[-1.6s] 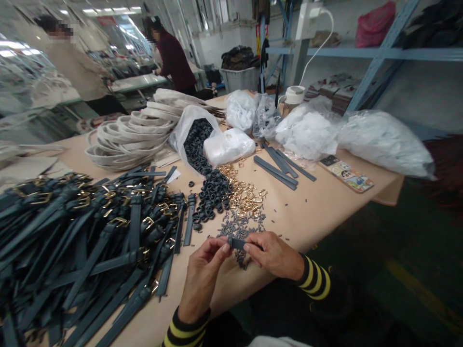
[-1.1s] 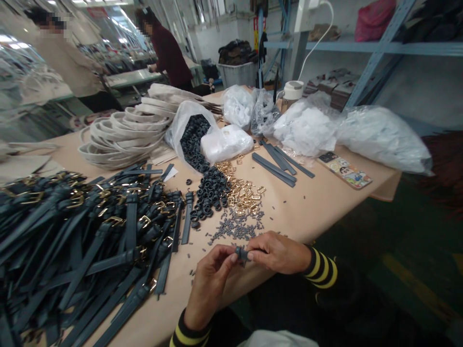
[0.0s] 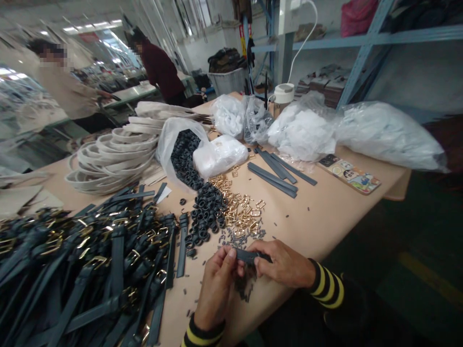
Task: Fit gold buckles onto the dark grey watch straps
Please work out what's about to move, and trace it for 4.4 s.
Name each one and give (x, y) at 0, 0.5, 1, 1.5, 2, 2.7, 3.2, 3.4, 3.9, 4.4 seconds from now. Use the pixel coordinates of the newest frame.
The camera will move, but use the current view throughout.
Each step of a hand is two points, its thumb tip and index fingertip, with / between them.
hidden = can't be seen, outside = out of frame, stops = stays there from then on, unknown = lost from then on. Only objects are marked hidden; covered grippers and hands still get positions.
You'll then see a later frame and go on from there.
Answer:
dark grey watch strap: (250, 256) (258, 239) (248, 257) (250, 273) (248, 287) (243, 295) (239, 296) (237, 297) (231, 299) (230, 295)
gold buckle: hidden hidden (237, 272) (234, 290) (236, 288) (247, 301) (243, 297) (243, 299) (244, 300) (241, 291)
left hand: (233, 249)/(238, 261) (231, 221)/(231, 226) (242, 263)/(239, 278) (238, 292)/(236, 284) (230, 295)/(231, 288) (244, 294)/(239, 294) (233, 297)/(239, 299) (239, 297)/(241, 301) (241, 297)/(240, 296) (241, 299)/(240, 293)
right hand: (259, 262)/(251, 266) (262, 246)/(260, 250) (241, 272)/(243, 277) (242, 295)/(247, 294) (250, 285)/(250, 288) (253, 301)/(245, 294) (249, 303)/(246, 307) (249, 299)/(248, 303) (247, 305)/(250, 293) (242, 299)/(252, 296)

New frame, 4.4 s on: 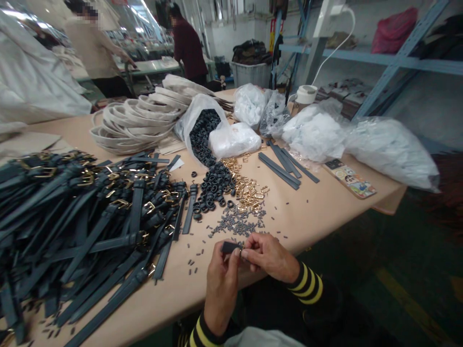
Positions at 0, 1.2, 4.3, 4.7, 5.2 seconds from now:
dark grey watch strap: (231, 248) (233, 253) (233, 263) (236, 254) (244, 259)
gold buckle: (241, 247) hidden hidden (221, 260) (219, 261)
left hand: (240, 251)/(240, 249) (226, 243)/(222, 252) (224, 266)/(242, 264) (229, 260)/(235, 263) (232, 257)/(232, 266)
right hand: (241, 253)/(249, 253) (234, 261)/(237, 261) unknown

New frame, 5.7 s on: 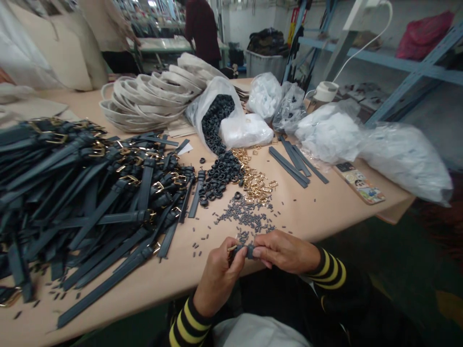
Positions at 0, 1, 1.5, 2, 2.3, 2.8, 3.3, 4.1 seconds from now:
dark grey watch strap: hidden hidden (284, 160) (280, 176) (269, 213) (268, 240) (250, 252) (249, 249)
right hand: (254, 253)/(266, 266) (256, 186)/(252, 188) (287, 163)/(288, 163) (280, 173)/(280, 175) (268, 210)/(272, 213) (272, 246)/(271, 250) (254, 254)/(257, 260) (256, 256)/(253, 254)

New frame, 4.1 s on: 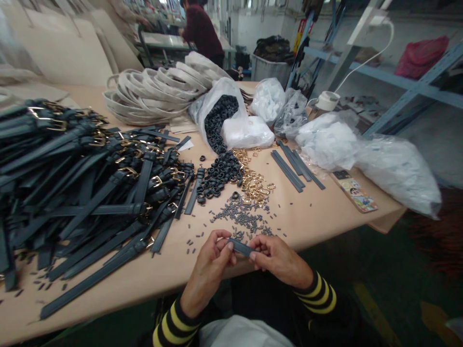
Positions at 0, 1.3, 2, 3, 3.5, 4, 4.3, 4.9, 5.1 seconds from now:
dark grey watch strap: (245, 249) (243, 236) (238, 220) (241, 240) (247, 234) (263, 215) (270, 210) (278, 215) (277, 222)
gold buckle: hidden hidden hidden hidden hidden hidden hidden (253, 198) (254, 212)
dark grey keeper loop: hidden hidden (224, 214) (239, 237) hidden hidden hidden hidden hidden
left hand: (235, 242)/(231, 238) (222, 229)/(229, 229) (223, 215)/(220, 219) (240, 239)/(236, 246) (244, 225)/(241, 242) (257, 204)/(258, 218) (254, 192)/(253, 194) (248, 205)/(255, 203) (246, 217)/(255, 214)
right hand: (251, 257)/(248, 254) (243, 237)/(245, 244) (241, 223)/(242, 234) (244, 241)/(245, 249) (251, 236)/(248, 239) (267, 222)/(262, 222) (271, 213)/(268, 214) (265, 208)/(262, 208) (264, 209)/(255, 208)

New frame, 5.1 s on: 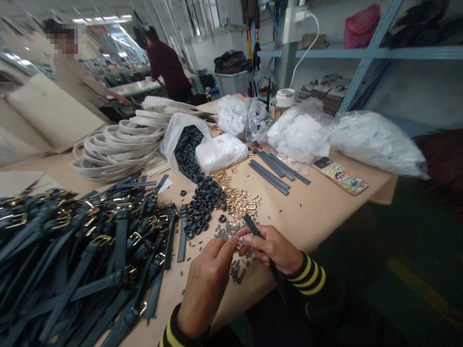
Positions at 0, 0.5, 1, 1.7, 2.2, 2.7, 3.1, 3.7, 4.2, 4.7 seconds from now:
dark grey watch strap: (263, 246) (259, 271) (243, 255) (242, 279) (238, 272) (236, 274) (235, 273) (225, 276) (233, 287) (238, 288)
gold buckle: (238, 241) (232, 265) (226, 265) (230, 275) (238, 275) (239, 275) (240, 271) (235, 281) (236, 278) (224, 281)
left hand: (230, 251)/(239, 244) (227, 271)/(234, 256) (225, 264)/(229, 261) (227, 270)/(228, 271) (239, 275)/(239, 274) (231, 275)/(234, 271) (237, 273)/(235, 276) (233, 274)/(233, 277) (227, 290)/(236, 290) (229, 283)/(226, 290)
right hand: (245, 237)/(238, 236) (236, 268)/(245, 283) (244, 257)/(243, 256) (247, 280)/(243, 282) (243, 279)/(239, 281) (244, 278)/(242, 281) (244, 274)/(241, 269) (235, 285)/(242, 280) (240, 289)/(244, 285) (245, 292)/(248, 294)

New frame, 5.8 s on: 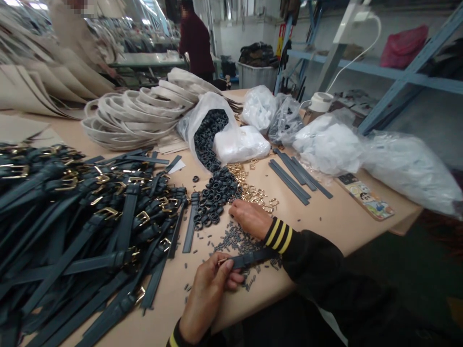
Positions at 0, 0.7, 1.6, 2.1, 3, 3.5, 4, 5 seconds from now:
dark grey watch strap: (252, 258) (256, 263) (269, 273) (271, 307) (239, 272) hidden hidden hidden
gold buckle: hidden (225, 277) (234, 293) (247, 305) (225, 269) (116, 218) outside hidden
dark grey keeper loop: (231, 203) hidden (268, 278) (267, 307) hidden hidden hidden hidden
dark grey watch strap: (288, 183) (288, 183) (288, 183) (288, 183) (288, 183) (288, 183) (283, 178) (265, 235)
left hand: (234, 257)/(234, 264) (239, 272)/(239, 279) (250, 290)/(247, 301) (263, 302)/(257, 313) (242, 280)/(236, 271) unknown
right hand: (235, 214)/(233, 217) (247, 271)/(248, 267) (271, 287)/(261, 275) (282, 314)/(290, 331) (243, 280)/(246, 294) (278, 192)/(274, 194) (285, 177)/(286, 179) (263, 233)/(262, 233)

